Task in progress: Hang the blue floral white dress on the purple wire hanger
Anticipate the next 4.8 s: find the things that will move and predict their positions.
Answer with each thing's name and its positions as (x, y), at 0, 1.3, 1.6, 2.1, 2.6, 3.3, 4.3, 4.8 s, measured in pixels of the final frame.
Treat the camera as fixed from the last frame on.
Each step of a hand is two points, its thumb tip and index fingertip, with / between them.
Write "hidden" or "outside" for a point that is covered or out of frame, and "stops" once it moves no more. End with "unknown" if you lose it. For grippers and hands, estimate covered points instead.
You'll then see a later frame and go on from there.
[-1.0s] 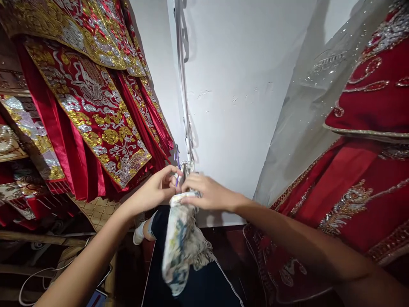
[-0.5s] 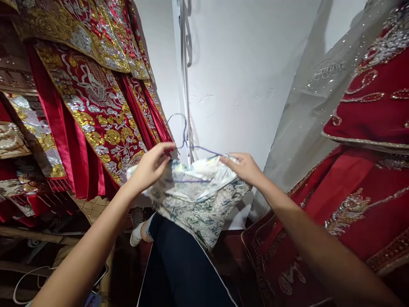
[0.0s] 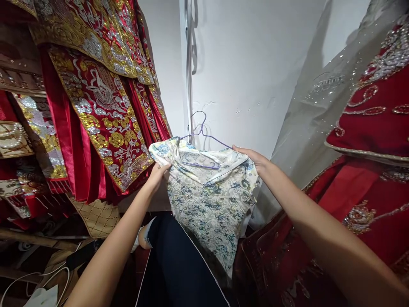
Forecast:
blue floral white dress: (208, 196) (193, 193) (193, 192) (192, 191) (195, 189) (197, 190) (205, 230) (202, 208)
purple wire hanger: (203, 142) (194, 151) (194, 151) (194, 151) (194, 151) (194, 151) (194, 151) (188, 151)
left hand: (173, 163)/(169, 159) (176, 213)/(173, 201) (175, 215)/(171, 202) (180, 220)/(172, 209) (199, 224)/(201, 229) (187, 157)/(190, 158) (202, 200)/(206, 199) (189, 211)/(184, 217)
right hand: (229, 148)/(225, 155) (199, 210)/(201, 216) (197, 212)/(199, 219) (197, 218)/(202, 229) (203, 168)/(203, 175) (197, 172)/(198, 178) (203, 201)/(192, 202) (205, 172)/(202, 159)

